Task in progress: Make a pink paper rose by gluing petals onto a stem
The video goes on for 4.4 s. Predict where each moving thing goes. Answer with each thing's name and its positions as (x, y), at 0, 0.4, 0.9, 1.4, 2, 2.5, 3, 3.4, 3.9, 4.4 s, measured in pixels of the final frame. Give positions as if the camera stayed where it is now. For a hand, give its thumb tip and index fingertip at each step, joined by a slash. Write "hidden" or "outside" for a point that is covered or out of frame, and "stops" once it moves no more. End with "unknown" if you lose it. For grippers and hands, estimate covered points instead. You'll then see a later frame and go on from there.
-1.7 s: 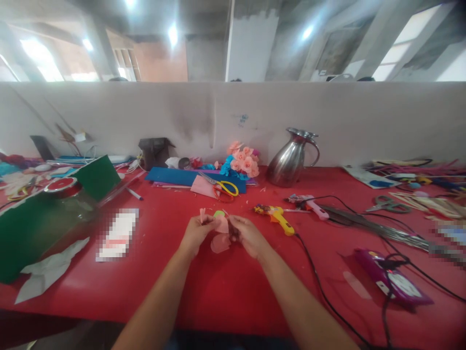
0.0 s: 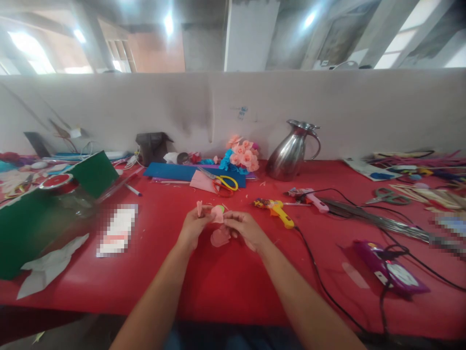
pink paper rosebud on stem: (199, 209) (200, 210) (200, 210) (206, 210) (213, 229) (206, 214) (201, 212) (207, 212) (223, 212) (227, 211)
pink paper petal: (218, 214) (218, 214) (218, 214) (219, 221) (234, 208) (223, 218) (222, 216) (222, 215) (234, 217) (235, 219)
small bunch of pink paper petals: hidden hidden hidden hidden (246, 238) (249, 241) (252, 244) (254, 246) (242, 249) (242, 249)
left hand: (216, 214)/(215, 208) (217, 214)/(214, 208) (216, 214)/(211, 211) (222, 216)/(222, 217) (218, 235)/(216, 232) (224, 216)/(223, 212) (217, 212)/(216, 213) (219, 214)/(218, 215) (232, 212)/(231, 214) (231, 216)/(230, 219)
right hand: (223, 221)/(223, 222) (224, 222)/(224, 222) (221, 220)/(222, 221) (224, 220)/(226, 221) (241, 210)/(243, 214) (229, 219)/(231, 221) (231, 210)/(230, 217) (252, 238)/(252, 236) (249, 238)/(248, 229) (278, 217)/(277, 215)

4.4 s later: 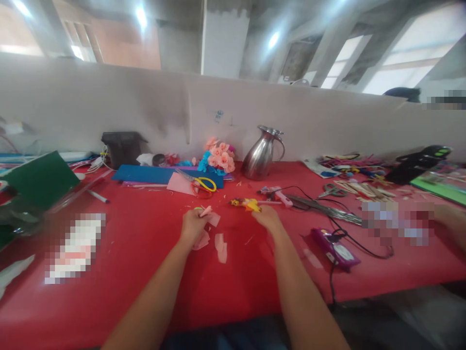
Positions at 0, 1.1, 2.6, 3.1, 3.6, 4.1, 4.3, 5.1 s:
pink paper rosebud on stem: (205, 212) (206, 209) (208, 211) (201, 208) (206, 215) (197, 195) (204, 199) (204, 199)
pink paper petal: (213, 219) (211, 218) (211, 219) (211, 213) (214, 218) (221, 198) stops
yellow hot glue gun: (251, 205) (248, 205) (240, 210) (251, 201) (257, 209) stops
left hand: (210, 216)/(209, 219) (206, 217)/(208, 216) (207, 218)/(207, 220) (207, 213)/(207, 215) (209, 217)/(207, 210) (204, 200)/(205, 206) (209, 203)/(212, 208) (209, 205)/(205, 210)
right hand: (253, 214)/(252, 212) (241, 216)/(242, 210) (234, 214)/(243, 228) (246, 204)/(251, 213) (213, 214)/(210, 212) (227, 194)/(223, 194) (229, 193)/(225, 192) (228, 193)/(224, 190)

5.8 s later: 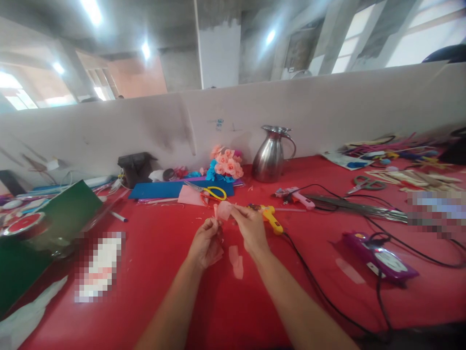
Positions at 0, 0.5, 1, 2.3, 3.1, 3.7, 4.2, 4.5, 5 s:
right hand: (230, 207)/(226, 204) (228, 209)/(224, 204) (227, 208)/(223, 206) (226, 212)/(225, 213) (221, 217)/(223, 209) (221, 217)/(224, 206) (220, 218)/(222, 207) (221, 216)/(224, 206) (222, 215)/(223, 213)

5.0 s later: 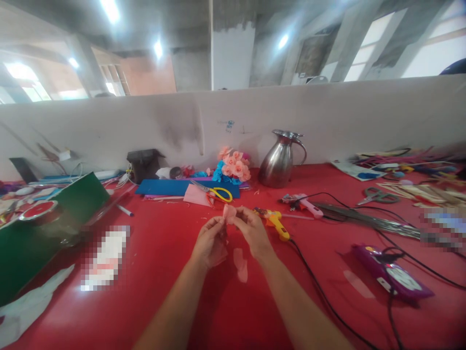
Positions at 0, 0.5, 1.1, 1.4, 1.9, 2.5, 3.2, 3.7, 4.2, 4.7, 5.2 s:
yellow hot glue gun: (276, 222) (276, 222) (276, 222) (276, 222) (276, 222) (276, 222) (276, 222) (276, 222) (276, 222) (263, 213) (278, 210)
left hand: (224, 219)/(224, 223) (225, 219)/(223, 221) (225, 220)/(223, 221) (223, 219)/(222, 219) (221, 221)/(222, 220) (224, 223)/(225, 222) (221, 221)/(220, 219) (220, 222)/(221, 219) (222, 221)/(222, 219) (219, 219)/(220, 218) (215, 220)/(217, 218)
right hand: (230, 217)/(231, 215) (227, 217)/(228, 222) (227, 217)/(225, 223) (229, 219)/(224, 222) (226, 221)/(223, 222) (226, 216)/(227, 223) (222, 221)/(221, 216) (224, 220)/(222, 217) (225, 220)/(223, 218) (258, 217)/(259, 212) (274, 220)/(274, 218)

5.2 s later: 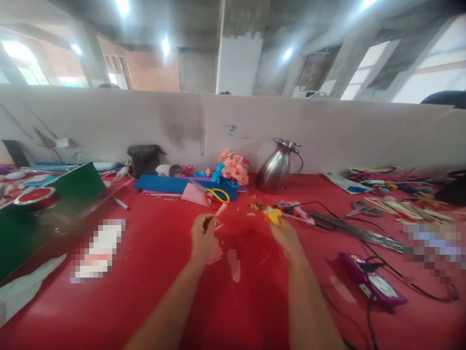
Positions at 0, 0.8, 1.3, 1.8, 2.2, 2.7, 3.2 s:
yellow hot glue gun: (273, 215) (247, 218) (246, 219) (249, 219) (248, 218) (248, 218) (265, 218)
right hand: (268, 224)/(268, 222) (236, 223)/(239, 227) (237, 223)/(239, 224) (239, 222)/(242, 228) (238, 222)/(242, 229) (237, 222)/(240, 227) (253, 215)/(256, 221)

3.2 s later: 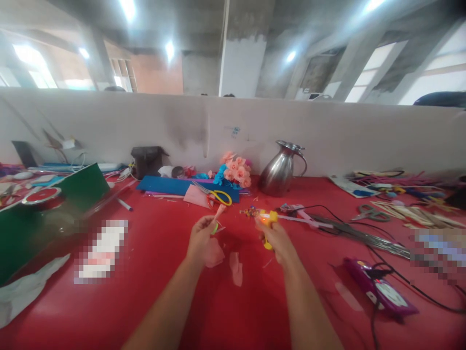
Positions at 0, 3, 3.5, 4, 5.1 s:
pink paper rosebud on stem: (218, 213) (233, 224) (236, 218) (234, 219) (208, 227)
yellow hot glue gun: (267, 221) (275, 234) stops
right hand: (256, 218)/(258, 224) (232, 227)/(230, 229) (232, 226)/(231, 225) (226, 229)/(225, 228) (216, 235)/(213, 233)

